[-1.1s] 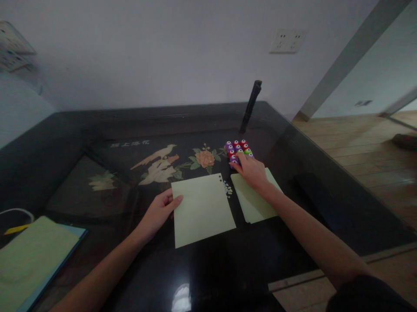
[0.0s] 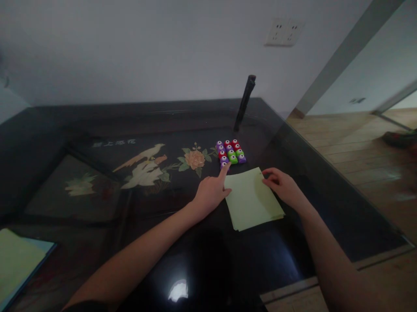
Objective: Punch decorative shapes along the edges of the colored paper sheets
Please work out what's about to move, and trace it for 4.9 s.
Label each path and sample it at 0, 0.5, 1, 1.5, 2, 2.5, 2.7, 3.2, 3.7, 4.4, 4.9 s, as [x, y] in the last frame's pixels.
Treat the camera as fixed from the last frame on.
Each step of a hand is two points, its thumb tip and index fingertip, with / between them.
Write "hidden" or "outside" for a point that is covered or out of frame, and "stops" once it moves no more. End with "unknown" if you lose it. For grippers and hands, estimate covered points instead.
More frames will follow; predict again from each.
left hand: [229, 191]/[230, 166] [230, 181]/[229, 175] [200, 310]/[187, 310] [197, 310]/[187, 304] outside/[183, 305] [196, 310]/[183, 304] [196, 311]/[183, 306] [199, 309]/[183, 302] [200, 304]/[187, 298] [203, 301]/[189, 295] [200, 301]/[184, 299]
right hand: [263, 180]/[262, 176] [265, 173]/[267, 176] outside/[218, 299] [199, 304]/[211, 294] outside/[207, 295] outside/[206, 291] outside/[205, 294] outside/[204, 295] outside/[204, 290] outside/[205, 289] outside/[204, 292]

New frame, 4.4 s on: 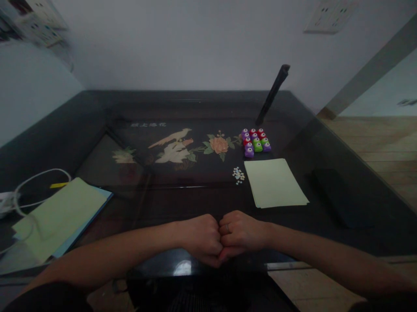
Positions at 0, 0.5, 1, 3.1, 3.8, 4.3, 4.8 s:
right hand: [219, 264]/[227, 248] [217, 267]/[226, 250] [217, 266]/[226, 250] [347, 205]/[360, 200] [339, 176]/[352, 186] [340, 167]/[348, 183] [335, 167]/[338, 182]

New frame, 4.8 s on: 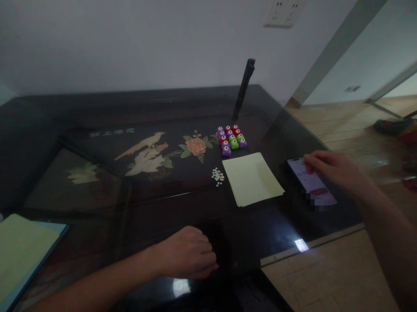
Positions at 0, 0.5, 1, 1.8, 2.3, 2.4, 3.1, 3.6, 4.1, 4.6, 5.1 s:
light green paper sheet: [251, 178] [252, 177] [254, 179] [258, 186] [259, 187] [259, 187] [259, 185] [259, 187] [260, 188] [265, 185] [267, 191]
stack of colored paper sheets: [252, 179] [253, 178] [253, 179] [256, 184] [258, 186] [257, 185] [257, 184] [258, 186] [259, 187] [263, 185] [264, 188]
left hand: [217, 265]/[204, 268] [247, 223]/[252, 201] [248, 222]/[254, 206] [245, 220]/[252, 206] [244, 219]/[254, 206] [244, 218]/[254, 205] [244, 219]/[255, 206] [244, 219]/[255, 207] [244, 219]/[255, 207] [255, 177]/[265, 167] [256, 163]/[262, 149]
right hand: [302, 157]/[307, 170] [259, 165]/[260, 157] [258, 160]/[261, 151] [262, 160]/[263, 152] [266, 162]/[264, 152] [266, 163]/[264, 152] [261, 157]/[263, 158] [261, 156]/[265, 161] [266, 157]/[266, 158] [269, 156]/[270, 152] [269, 157]/[269, 156]

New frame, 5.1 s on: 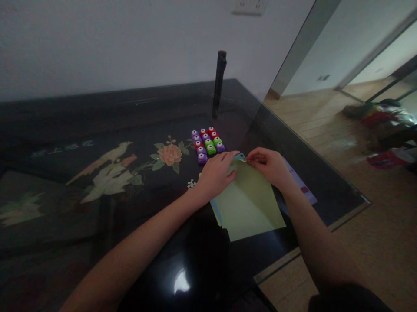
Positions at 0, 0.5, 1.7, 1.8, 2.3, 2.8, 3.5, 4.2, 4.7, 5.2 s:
light green paper sheet: [248, 200] [250, 209] [258, 242] [257, 242] [249, 227] [243, 217] [243, 219] [246, 220] [242, 209] [245, 193]
stack of colored paper sheets: [244, 197] [245, 202] [247, 215] [246, 216] [243, 210] [240, 206] [239, 207] [242, 209] [240, 202] [241, 192]
light blue paper sheet: hidden hidden [221, 174] [221, 174] [224, 172] [235, 168] [239, 172] [238, 169] [239, 167] [323, 140]
left hand: [234, 170]/[239, 154] [235, 179]/[236, 169] [241, 212]/[253, 175] [239, 211]/[254, 176] [232, 197]/[240, 171] [228, 188]/[231, 182] [231, 186]/[231, 185] [232, 186]/[233, 185] [230, 180]/[231, 179] [231, 172]/[236, 166]
right hand: [247, 162]/[247, 161] [251, 175]/[252, 172] [241, 162]/[242, 163] [244, 159]/[243, 162] [243, 165]/[243, 159] [247, 166]/[247, 163] [246, 165]/[245, 164] [237, 171]/[241, 164] [253, 166]/[253, 161] [362, 141]/[363, 123]

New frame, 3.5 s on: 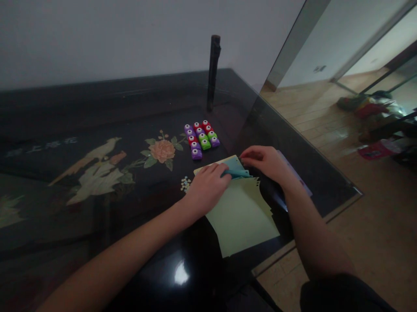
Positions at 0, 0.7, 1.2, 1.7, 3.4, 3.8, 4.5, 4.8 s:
light green paper sheet: [239, 216] [242, 217] [238, 205] [241, 189] [242, 187] [242, 188] [234, 191] [237, 189]
stack of colored paper sheets: [235, 204] [238, 205] [236, 198] [237, 187] stops
light blue paper sheet: [235, 168] [233, 164] [234, 162] [320, 132] outside outside outside outside
left hand: [227, 182]/[227, 182] [228, 182]/[229, 181] [226, 176]/[227, 175] [227, 167]/[231, 161] outside outside [215, 235]/[214, 194] [218, 226]/[217, 191]
right hand: [242, 160]/[241, 159] [233, 167]/[237, 159] [249, 161]/[249, 155] [363, 134]/[365, 114] [244, 166]/[244, 164] [245, 167]/[245, 166] [247, 170]/[251, 162] [249, 173]/[257, 160]

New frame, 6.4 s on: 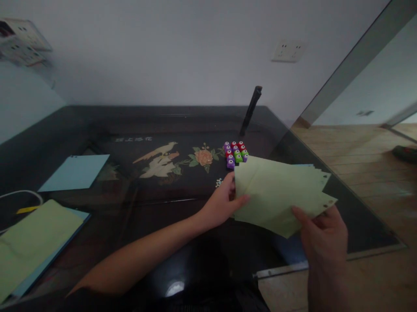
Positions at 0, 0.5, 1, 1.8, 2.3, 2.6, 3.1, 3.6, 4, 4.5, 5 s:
light green paper sheet: [279, 198] [214, 217] [214, 211] [199, 205] [185, 193] [188, 196] [189, 185] [186, 187] [186, 188] [186, 188] [191, 189]
stack of colored paper sheets: [279, 192] [214, 214] [214, 207] [199, 202] [185, 192] [188, 195] [189, 182] [186, 184] [186, 186] [186, 186] [191, 187]
left hand: [253, 197]/[247, 175] [196, 217]/[184, 197] [193, 215]/[190, 206] [177, 203]/[176, 192] [173, 195]/[169, 182] [176, 195]/[175, 183] [171, 194]/[167, 183] [170, 190]/[163, 176] [171, 191]/[164, 177] [171, 192]/[164, 178] [175, 193]/[171, 185]
right hand: [293, 206]/[304, 193] [228, 216]/[238, 196] [228, 213]/[234, 201] [220, 215]/[216, 199] [221, 194]/[214, 187] [225, 196]/[218, 192] [211, 181]/[205, 175] [219, 185]/[218, 171] [218, 183]/[214, 174] [215, 185]/[218, 164] [208, 186]/[208, 170]

